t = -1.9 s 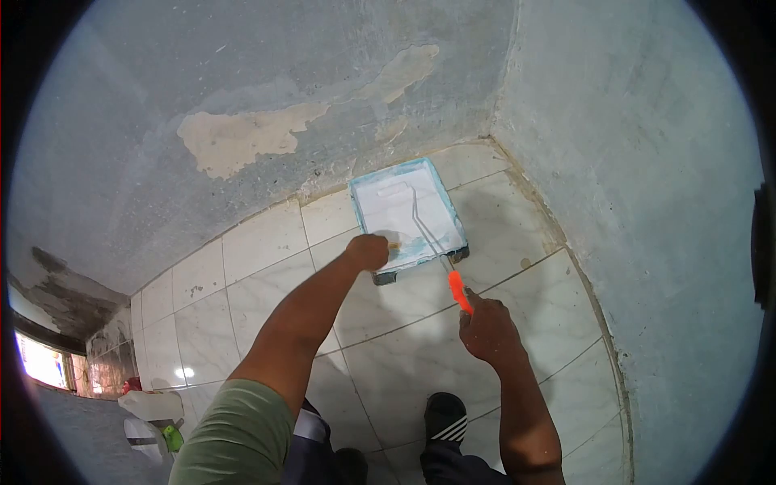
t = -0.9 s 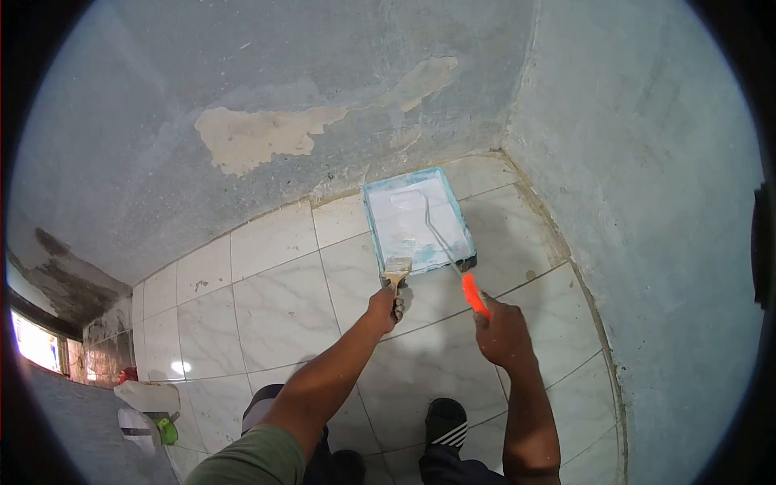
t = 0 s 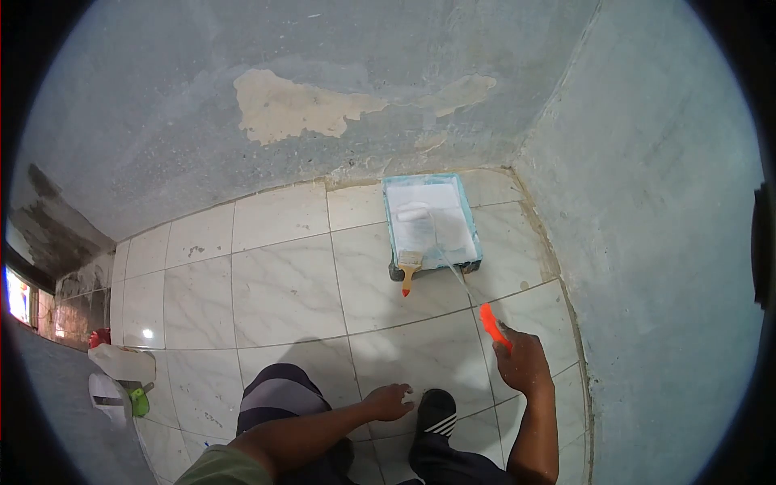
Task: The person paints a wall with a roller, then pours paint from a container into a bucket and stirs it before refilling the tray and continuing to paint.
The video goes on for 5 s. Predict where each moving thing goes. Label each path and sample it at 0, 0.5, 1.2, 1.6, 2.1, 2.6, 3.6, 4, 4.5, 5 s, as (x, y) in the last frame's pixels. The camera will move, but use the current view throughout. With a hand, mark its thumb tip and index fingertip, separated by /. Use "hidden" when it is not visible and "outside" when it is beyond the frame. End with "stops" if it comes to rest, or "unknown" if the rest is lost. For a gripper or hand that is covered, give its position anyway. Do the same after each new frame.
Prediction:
long paint roller with orange handle: (456, 272) (449, 278) (445, 261) (433, 248) (439, 268) (451, 251) (438, 252) (427, 258) (461, 257) (467, 258)
right hand: (505, 348)/(506, 327) (497, 352)/(498, 330) (486, 330)/(489, 314) (462, 310)/(467, 293) (463, 329)/(467, 311) (473, 313)/(478, 296) (454, 318)/(461, 301) (452, 328)/(457, 310) (488, 325)/(494, 307) (488, 319)/(495, 302)

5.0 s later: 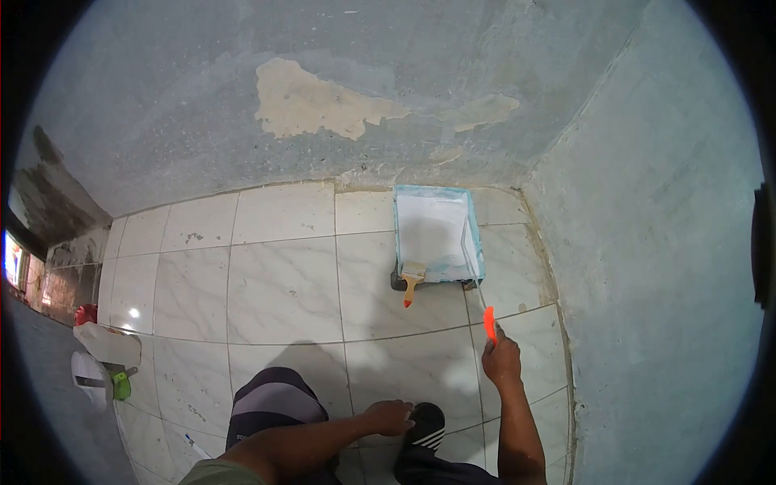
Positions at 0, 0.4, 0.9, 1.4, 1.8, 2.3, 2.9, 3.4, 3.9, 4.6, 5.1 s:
long paint roller with orange handle: (475, 278) (458, 284) (446, 289) (444, 280) (455, 275) (447, 276) (434, 281) (460, 280) (490, 252) (499, 272) (508, 279)
right hand: (490, 340)/(498, 324) (469, 352)/(479, 333) (466, 357)/(473, 340) (464, 351)/(471, 333) (468, 342)/(475, 324) (465, 343)/(472, 325) (444, 349)/(448, 331) (472, 378)/(486, 352) (492, 385)/(511, 361) (479, 401)/(496, 385) (485, 403)/(501, 389)

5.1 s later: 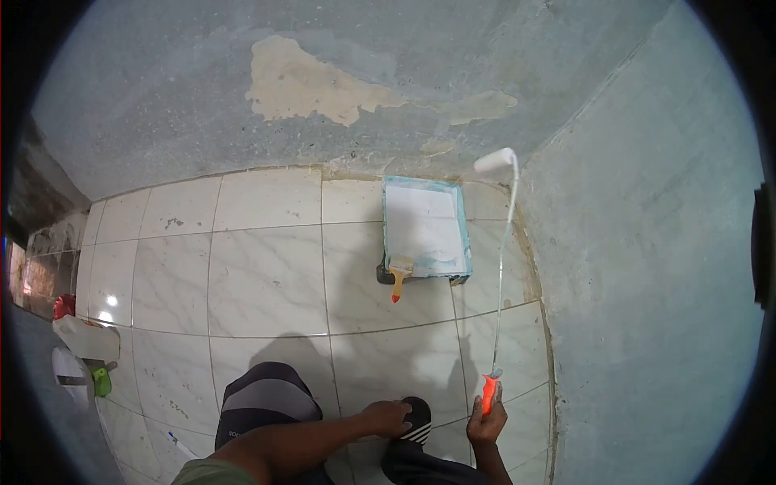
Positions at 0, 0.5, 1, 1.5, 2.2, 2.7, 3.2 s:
long paint roller with orange handle: (502, 276) (508, 268) (492, 287) (465, 308) (452, 310) (457, 306) (452, 300)
right hand: (477, 399)/(493, 386) (480, 398)/(492, 389) (474, 404)/(488, 392) (480, 407)/(487, 389) (466, 409)/(474, 400) stops

